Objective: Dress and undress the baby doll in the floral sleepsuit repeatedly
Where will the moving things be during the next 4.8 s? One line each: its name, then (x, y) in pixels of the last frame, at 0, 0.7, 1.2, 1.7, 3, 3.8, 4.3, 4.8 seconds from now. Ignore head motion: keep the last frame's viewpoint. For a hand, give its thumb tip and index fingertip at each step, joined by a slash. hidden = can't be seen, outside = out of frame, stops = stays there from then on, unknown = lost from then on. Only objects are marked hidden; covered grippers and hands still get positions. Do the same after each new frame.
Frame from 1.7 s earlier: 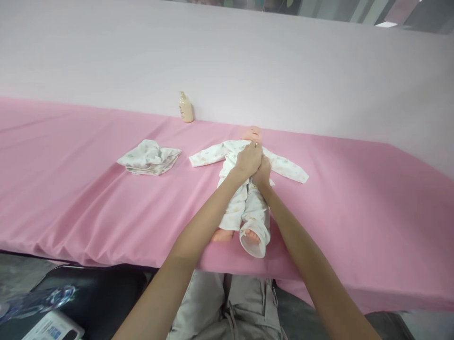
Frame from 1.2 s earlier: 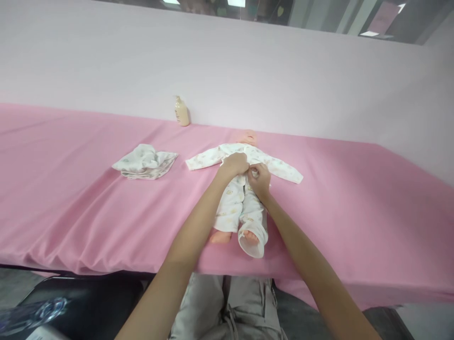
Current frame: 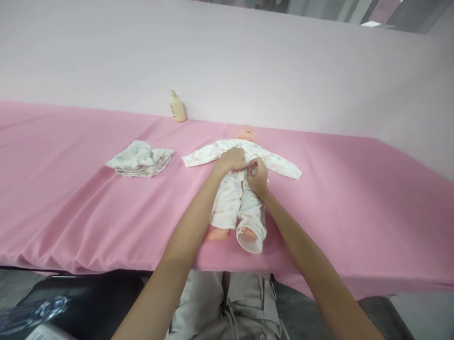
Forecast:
white floral baby top: (243, 156) (242, 155) (242, 154) (265, 161) (272, 169) stops
white floral baby pants: (238, 205) (238, 205) (238, 205) (238, 205) (241, 210) (237, 235) outside hidden
left hand: (240, 167)/(241, 170) (242, 163)/(243, 167) (245, 158)/(246, 162) (198, 136)/(200, 132) (241, 213)/(232, 194) (226, 242)/(225, 223) (222, 329)/(215, 323) unknown
right hand: (250, 167)/(252, 168) (250, 167)/(251, 164) (248, 166)/(249, 163) (293, 165)/(294, 159) (242, 206)/(245, 195) (245, 240)/(248, 229) outside/(244, 338) unknown

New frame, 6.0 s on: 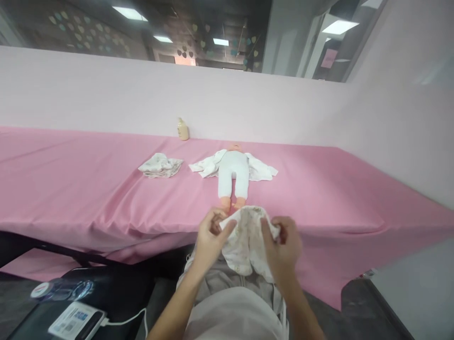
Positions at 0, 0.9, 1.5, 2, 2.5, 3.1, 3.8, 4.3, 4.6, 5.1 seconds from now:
white floral baby pants: (248, 241) (227, 228) (223, 249) (173, 205) (159, 196) (147, 188) stops
left hand: (235, 223)/(228, 222) (229, 248)/(229, 235) (217, 237)/(223, 230) (169, 204)/(167, 195) unknown
right hand: (262, 224)/(269, 228) (233, 204)/(238, 199) (242, 243)/(219, 246) unknown

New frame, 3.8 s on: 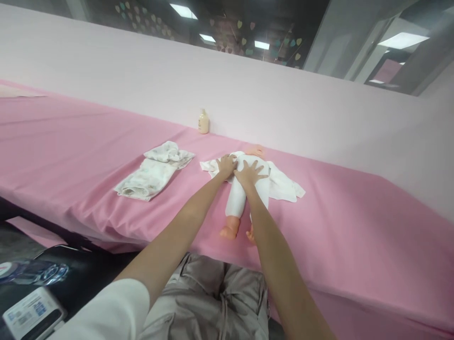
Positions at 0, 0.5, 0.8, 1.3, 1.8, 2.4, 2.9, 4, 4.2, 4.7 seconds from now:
baby doll with white cloth body: (250, 178) (252, 178) (251, 176) (249, 177) (250, 178) (250, 178) (251, 179) (252, 175) (249, 172) (233, 161)
white floral baby top: (277, 182) (277, 183) (277, 184) (275, 184) (278, 184) (276, 185) (276, 184) (272, 185) (271, 185) (264, 183)
left hand: (236, 162)/(236, 159) (214, 167)/(210, 165) (209, 169)/(208, 160) (215, 174)/(215, 163) (212, 171)/(207, 156) (208, 173)/(203, 154) (215, 175)/(219, 161) (248, 177)/(244, 168) (245, 175)/(240, 165) (229, 163)/(225, 154)
right hand: (236, 170)/(244, 162) (240, 170)/(248, 163) (243, 169)/(250, 162) (225, 171)/(220, 164) (230, 166)/(226, 164) (233, 163)/(229, 160) (242, 165)/(241, 162) unknown

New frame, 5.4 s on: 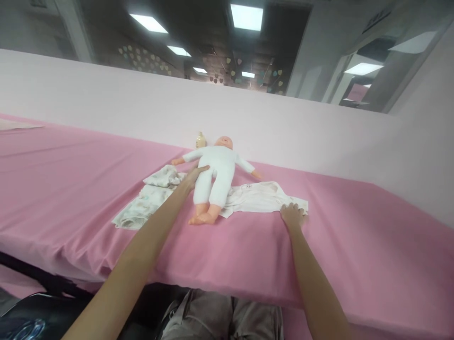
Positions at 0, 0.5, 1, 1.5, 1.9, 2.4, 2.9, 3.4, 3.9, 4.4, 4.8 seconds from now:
baby doll with white cloth body: (216, 168) (206, 175) stops
white floral baby top: (260, 197) (260, 199) (257, 199) (257, 199) (257, 203) (257, 225) (254, 231) (254, 241) outside outside (204, 322)
left hand: (210, 167)/(209, 161) (204, 168)/(203, 167) (202, 172)/(201, 164) (213, 196)/(221, 194) (225, 203)/(236, 199) (233, 231)/(237, 236) (239, 224)/(246, 218) (250, 240)/(234, 239) outside/(220, 298) (118, 324)/(131, 309) (130, 296)/(141, 281)
right hand: (286, 206)/(290, 206) (286, 206)/(289, 207) (286, 206)/(289, 207) (271, 209)/(262, 201) (271, 205)/(268, 199) (272, 197)/(275, 198) (266, 208)/(268, 205) (261, 216)/(257, 213) outside (246, 330)/outside (252, 265)/(274, 294)

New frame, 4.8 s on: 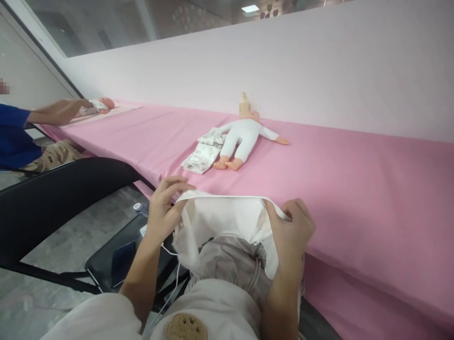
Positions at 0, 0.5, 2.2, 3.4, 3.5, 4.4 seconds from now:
white floral baby top: (227, 220) (219, 241) (243, 288) (241, 245) (245, 244) (236, 236)
left hand: (187, 194)/(192, 189) (187, 208)/(180, 220) (205, 238)/(208, 238) (231, 213)/(233, 211) (230, 210)/(234, 205) (231, 207)/(227, 182)
right hand: (270, 201)/(285, 224) (262, 228)/(249, 232) (276, 265)/(270, 266) (258, 229)/(255, 237) (257, 222)/(253, 229) (249, 213)/(245, 192)

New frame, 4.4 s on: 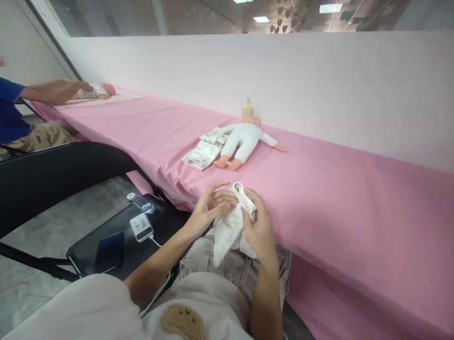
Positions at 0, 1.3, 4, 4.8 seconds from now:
white floral baby top: (233, 229) (183, 222) (207, 145) (205, 148)
left hand: (230, 202)/(228, 179) (164, 202)/(180, 196) (195, 148)/(201, 138) (195, 157)/(207, 149)
right hand: (246, 209)/(245, 190) (209, 235)/(207, 238) (217, 246)/(199, 236) (200, 261)/(188, 257)

